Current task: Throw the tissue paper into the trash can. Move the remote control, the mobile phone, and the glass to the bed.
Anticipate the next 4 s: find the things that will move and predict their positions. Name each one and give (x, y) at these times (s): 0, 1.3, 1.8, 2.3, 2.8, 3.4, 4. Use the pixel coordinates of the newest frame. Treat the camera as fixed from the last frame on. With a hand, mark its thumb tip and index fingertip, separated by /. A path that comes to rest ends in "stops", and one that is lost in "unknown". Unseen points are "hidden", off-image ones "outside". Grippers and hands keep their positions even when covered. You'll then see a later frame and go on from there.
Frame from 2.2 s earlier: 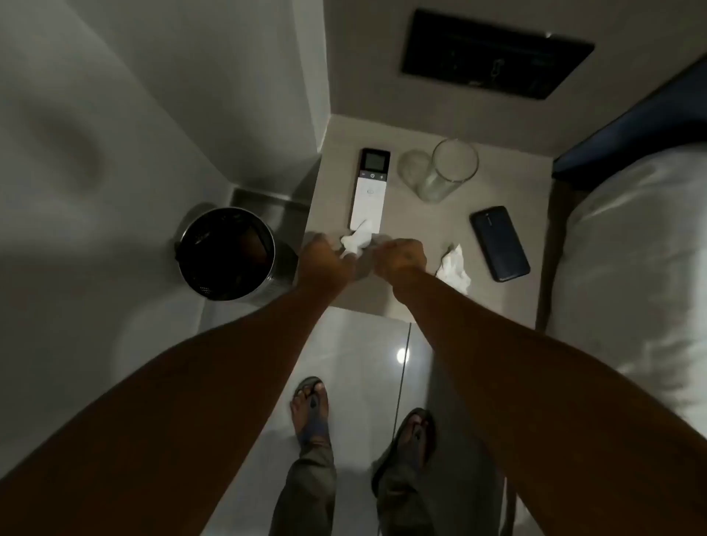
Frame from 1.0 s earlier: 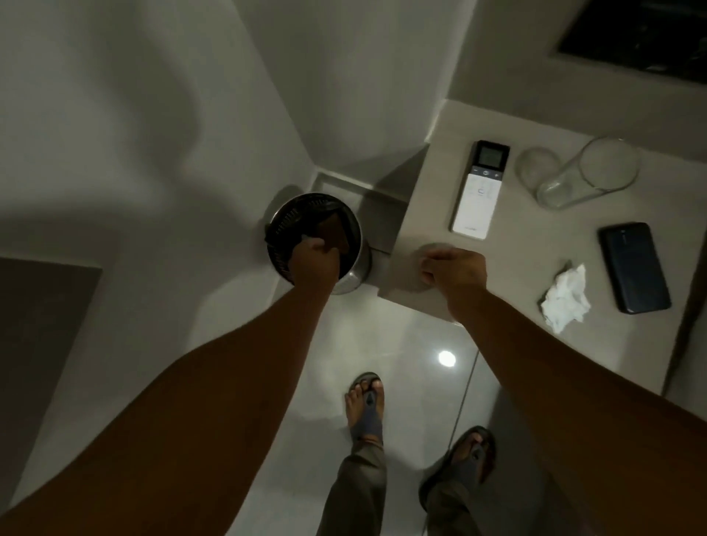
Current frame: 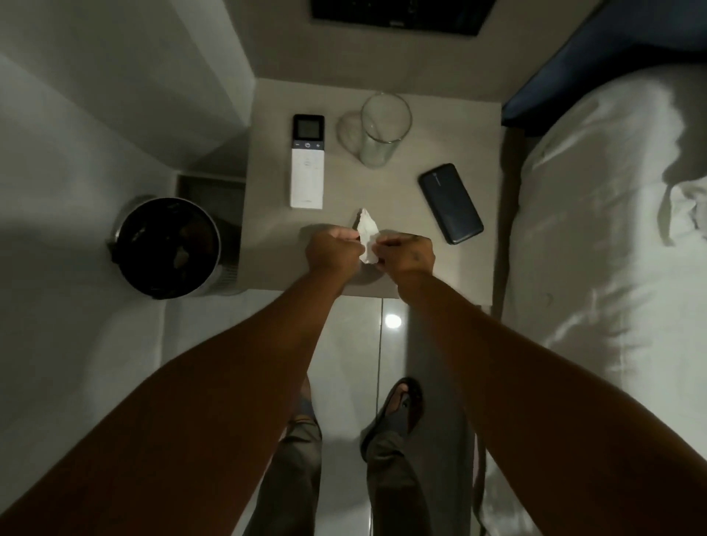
larger crumpled white tissue: (368, 236) hidden hidden (199, 249) stops
white and black remote control: (307, 161) (308, 162) (312, 172) (455, 230) outside outside outside
left hand: (360, 249)/(355, 236) (310, 147)/(285, 137) (337, 169)/(310, 157) (476, 232)/(474, 226) outside (687, 286)/(660, 286) (452, 178)/(420, 162)
right hand: (372, 246)/(379, 247) (279, 185)/(332, 179) (284, 208)/(323, 198) (467, 278)/(452, 278) outside outside (448, 230)/(475, 210)

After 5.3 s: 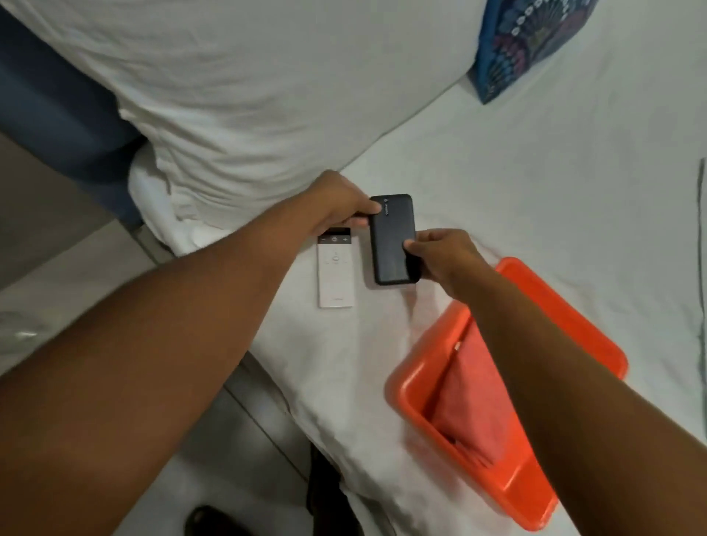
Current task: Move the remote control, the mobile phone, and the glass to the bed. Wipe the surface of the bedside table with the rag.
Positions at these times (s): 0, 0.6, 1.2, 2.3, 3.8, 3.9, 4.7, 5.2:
black mobile phone: (393, 239) (407, 248) hidden (407, 247) stops
clear drinking glass: outside outside outside (136, 264) (278, 217) stops
folded coral-red rag: (473, 400) (473, 400) (473, 400) (473, 400) (473, 400) (473, 400) (492, 370) (466, 318)
left hand: (380, 211)/(371, 208) (362, 206)/(352, 205) (59, 381)/(38, 385) (172, 291)/(135, 253) (278, 264)/(247, 227) (278, 272)/(246, 241) (474, 399)/(451, 359) unknown
right hand: (405, 247)/(406, 247) (400, 238)/(416, 239) (58, 353)/(72, 322) (163, 298)/(152, 236) (297, 256)/(305, 209) (313, 256)/(324, 211) (488, 362)/(503, 374) (474, 334)/(472, 313)

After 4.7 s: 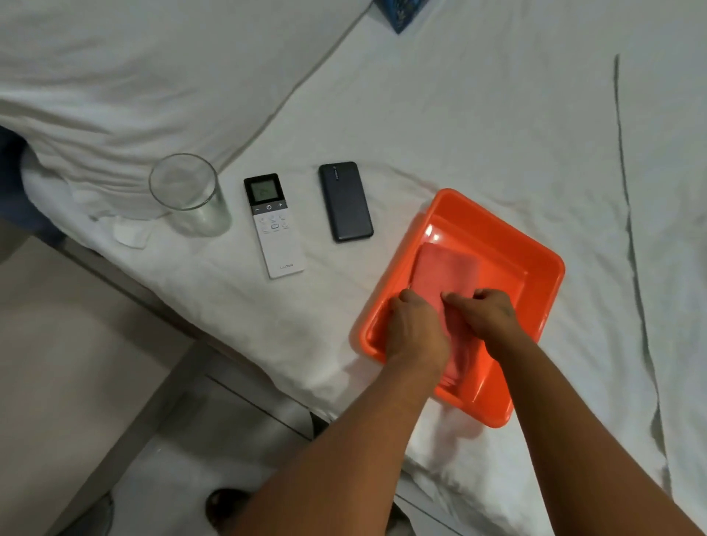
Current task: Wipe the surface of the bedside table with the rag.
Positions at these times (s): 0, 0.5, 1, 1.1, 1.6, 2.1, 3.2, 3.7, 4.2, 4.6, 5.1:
folded coral-red rag: (446, 301) (368, 262) (117, 394) (121, 371) (108, 337) (67, 317) outside outside outside outside outside
right hand: (443, 294)/(457, 302) (401, 267)/(403, 249) (118, 370)/(115, 359) (123, 348)/(122, 339) (80, 354)/(77, 315) (18, 336)/(17, 296) outside outside outside (26, 329)/(17, 300) (27, 328)/(18, 299)

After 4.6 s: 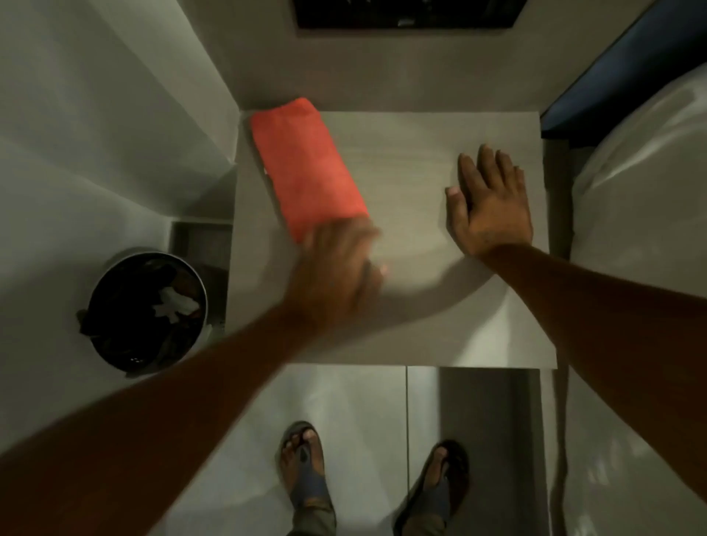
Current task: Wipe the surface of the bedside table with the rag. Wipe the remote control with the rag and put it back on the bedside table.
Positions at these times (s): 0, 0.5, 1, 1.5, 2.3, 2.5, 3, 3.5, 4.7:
folded coral-red rag: (307, 174) (276, 296) (392, 335) (458, 283) (523, 310) (497, 306) (471, 308) (537, 327) (537, 327)
left hand: (378, 265)/(375, 231) (305, 296)/(287, 247) (420, 372)/(417, 310) (495, 302)/(473, 243) (550, 335)/(536, 268) (516, 329)/(506, 263) (483, 330)/(472, 271) (606, 363)/(604, 308) outside
right hand: (457, 188)/(470, 156) (459, 189)/(472, 156) (458, 190)/(470, 157) (486, 181)/(478, 162) (489, 178)/(478, 166) (494, 179)/(481, 170) (533, 240)/(537, 208) outside outside

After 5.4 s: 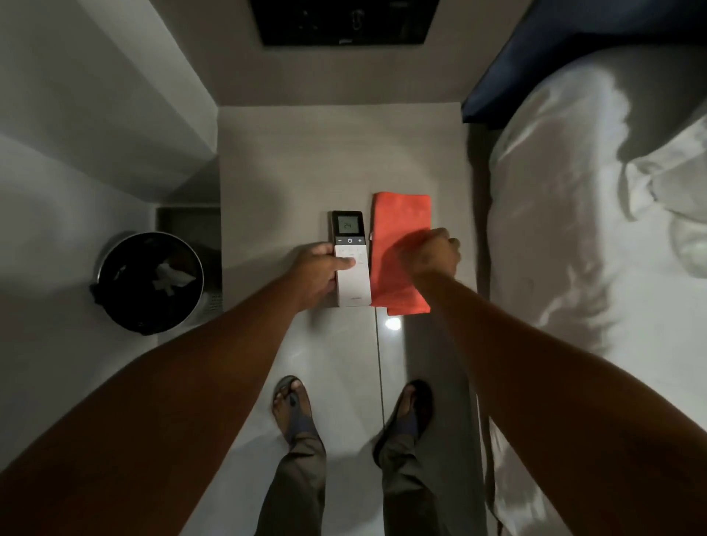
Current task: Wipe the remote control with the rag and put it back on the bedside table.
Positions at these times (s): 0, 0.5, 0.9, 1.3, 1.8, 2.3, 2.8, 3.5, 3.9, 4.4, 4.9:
white and black remote control: (351, 259) (344, 244) (351, 219) hidden hidden hidden hidden hidden (339, 230) (279, 166) (262, 162)
folded coral-red rag: (400, 252) (398, 237) hidden hidden hidden hidden hidden outside (436, 267) (410, 236) (407, 235)
left hand: (352, 268)/(352, 256) (355, 239)/(362, 221) unknown
right hand: (409, 243)/(428, 242) (376, 215)/(387, 196) unknown

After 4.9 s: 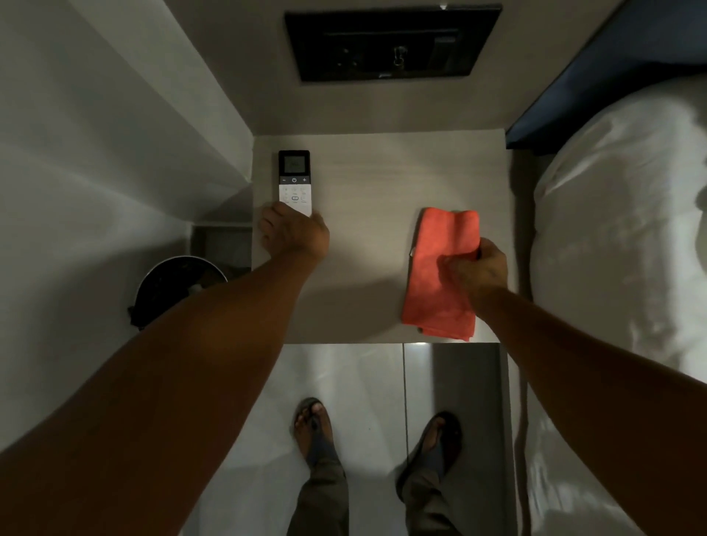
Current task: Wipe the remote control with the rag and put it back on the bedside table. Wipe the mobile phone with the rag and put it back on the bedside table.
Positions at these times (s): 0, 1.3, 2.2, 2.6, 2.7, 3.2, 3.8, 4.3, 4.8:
black mobile phone: hidden outside (461, 328) (362, 298) (368, 298) (558, 309) hidden hidden hidden
folded coral-red rag: (442, 272) (446, 255) (446, 255) (439, 273) (430, 282) (590, 31) hidden hidden hidden
left hand: (314, 213)/(270, 207) outside (451, 331)/(446, 311) (363, 299)/(361, 287) (368, 295)/(367, 286) (496, 224)/(548, 196) unknown
right hand: (446, 260)/(460, 244) outside (487, 324)/(494, 323) (431, 276)/(463, 265) (419, 277)/(440, 253) (611, 203)/(579, 81) unknown

